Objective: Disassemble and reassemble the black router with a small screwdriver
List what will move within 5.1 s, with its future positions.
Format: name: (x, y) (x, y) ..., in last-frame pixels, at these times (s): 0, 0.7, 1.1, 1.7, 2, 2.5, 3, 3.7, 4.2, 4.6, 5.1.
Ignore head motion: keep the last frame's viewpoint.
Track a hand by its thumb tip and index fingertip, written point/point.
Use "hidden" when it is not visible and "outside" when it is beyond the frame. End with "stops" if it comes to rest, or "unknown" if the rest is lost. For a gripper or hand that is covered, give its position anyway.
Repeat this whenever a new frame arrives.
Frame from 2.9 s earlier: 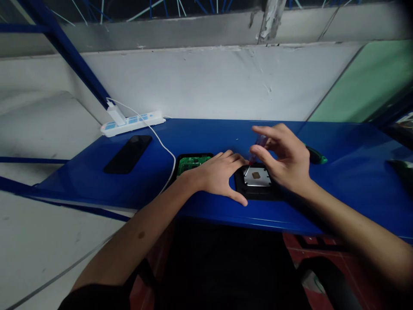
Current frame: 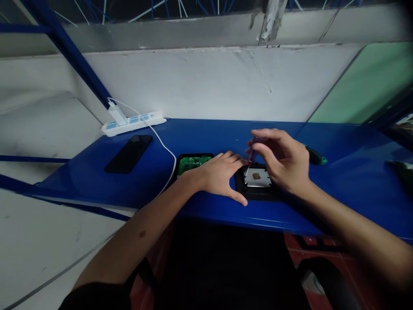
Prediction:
small screwdriver with clear blue and red handle: hidden (295, 132) (292, 134) (287, 137) stops
black router cover with metal plate and label: (258, 182) (265, 178) (304, 190) stops
green circuit board: (193, 164) (193, 164) (193, 164) (202, 168) (204, 172) (251, 177) (250, 173) (249, 173) (250, 172) (250, 171) (252, 166)
black router case shell: (194, 166) (194, 166) (194, 166) (203, 170) (204, 173) (251, 178) (250, 174) (248, 175) (249, 176) (249, 178) (250, 181)
left hand: (247, 207)/(249, 165) (250, 207)/(253, 164) (277, 213)/(274, 167) (207, 191)/(205, 150) (202, 196)/(203, 153) (250, 208)/(245, 156) (243, 201)/(243, 151) (243, 201)/(242, 152) (243, 200)/(240, 155) (243, 200)/(243, 153) (244, 202)/(240, 144)
right hand: (255, 147)/(252, 133) (274, 132)/(275, 125) (278, 137)/(279, 135) (303, 132)/(297, 132) (298, 134)/(293, 133) (296, 136)/(289, 135) (265, 161)/(263, 155) (268, 202)/(260, 174) (269, 201)/(266, 172) (271, 185)/(257, 157) (270, 176)/(266, 136)

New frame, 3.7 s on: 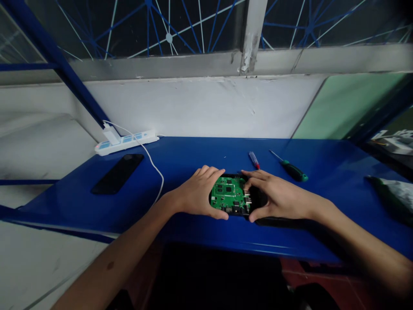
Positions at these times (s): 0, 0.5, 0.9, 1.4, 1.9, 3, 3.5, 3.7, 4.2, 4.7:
green circuit board: (230, 195) (231, 193) (231, 193) (232, 188) (232, 181) (234, 175) stops
black router case shell: (230, 196) (231, 198) (231, 199) (231, 203) (230, 206) stops
left hand: (227, 223)/(228, 171) (227, 222)/(227, 173) (227, 222)/(228, 172) (228, 224)/(225, 163) (222, 201)/(226, 156) (225, 193)/(225, 154) (225, 193)/(225, 154) (225, 194)/(226, 155) (226, 195)/(226, 156) (235, 199)/(240, 155)
right hand: (251, 224)/(246, 193) (251, 223)/(249, 192) (254, 205)/(240, 177) (253, 196)/(247, 157) (253, 192)/(251, 155) (247, 196)/(252, 148) (246, 196)/(252, 148) (247, 195)/(252, 148) (247, 196)/(252, 148) (242, 197)/(249, 148)

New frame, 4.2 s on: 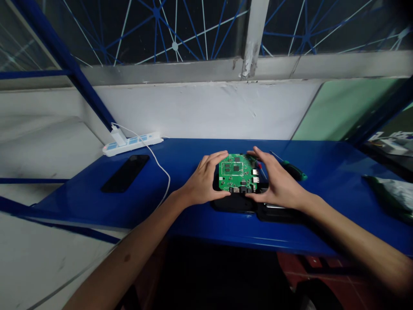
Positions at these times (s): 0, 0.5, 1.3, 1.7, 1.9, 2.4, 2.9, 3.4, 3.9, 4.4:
left hand: (230, 192)/(229, 155) (238, 196)/(243, 154) (244, 204)/(234, 151) (242, 195)/(227, 145) (238, 191)/(225, 144) (231, 193)/(233, 150) stops
right hand: (249, 194)/(254, 147) (245, 194)/(251, 148) (243, 204)/(251, 148) (246, 195)/(258, 143) (248, 192)/(260, 143) (249, 195)/(253, 148) (250, 194)/(255, 146) stops

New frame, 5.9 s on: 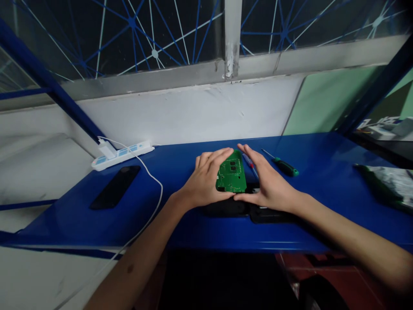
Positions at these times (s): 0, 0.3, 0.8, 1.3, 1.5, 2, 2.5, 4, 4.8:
green circuit board: (231, 173) (230, 174) (227, 171) (224, 176) (225, 175) (225, 175) (226, 176) (227, 192) (225, 197)
left hand: (234, 194)/(233, 150) (240, 200)/(218, 142) (230, 193)/(214, 145) (226, 197)/(223, 150) (225, 195)/(222, 151) (226, 193)/(220, 151) (226, 195)/(222, 151) (220, 229)/(212, 169) (221, 224)/(215, 174)
right hand: (237, 199)/(245, 146) (236, 203)/(241, 148) (238, 195)/(243, 146) (239, 197)/(240, 150) (240, 195)/(241, 149) (240, 194)/(243, 147) (240, 196)/(241, 149) (248, 202)/(234, 161) (246, 204)/(232, 166)

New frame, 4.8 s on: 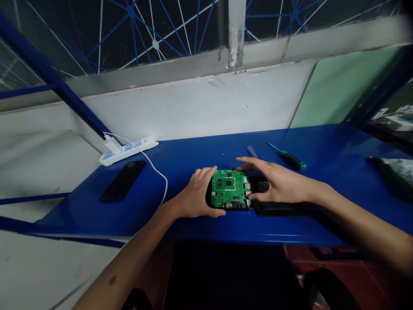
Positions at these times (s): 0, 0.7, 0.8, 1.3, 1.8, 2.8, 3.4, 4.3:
black router cover with metal plate and label: (274, 206) (274, 206) (274, 206) (274, 206) (273, 196) (231, 162) (227, 167) (222, 169)
green circuit board: (230, 189) (231, 192) (231, 192) (230, 192) (224, 198) stops
left hand: (225, 217)/(219, 168) (225, 219)/(222, 176) (225, 219)/(223, 183) (225, 218)/(222, 183) (226, 219)/(222, 183) (226, 195)/(212, 153) (232, 192)/(226, 144) (228, 193)/(222, 147)
right hand: (251, 197)/(236, 159) (247, 193)/(233, 164) (246, 193)/(233, 165) (252, 177)/(244, 148) (294, 219)/(275, 162) (246, 186)/(247, 124) (239, 189)/(237, 139) (241, 191)/(239, 139)

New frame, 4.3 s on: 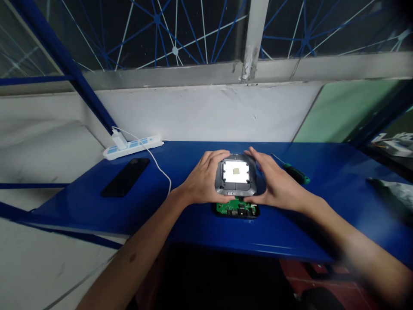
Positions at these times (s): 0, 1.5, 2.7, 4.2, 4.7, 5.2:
black router cover with metal plate and label: (236, 175) (233, 171) (237, 177) (239, 192) (239, 195) (238, 196)
left hand: (233, 200)/(233, 153) (238, 202)/(225, 142) (234, 198)/(235, 154) (235, 213)/(236, 167) (235, 221)/(239, 176) (236, 225)/(238, 185)
right hand: (246, 198)/(250, 148) (244, 206)/(257, 145) (246, 197)/(250, 150) (249, 215)/(241, 162) (251, 221)/(238, 167) (251, 220)/(238, 168)

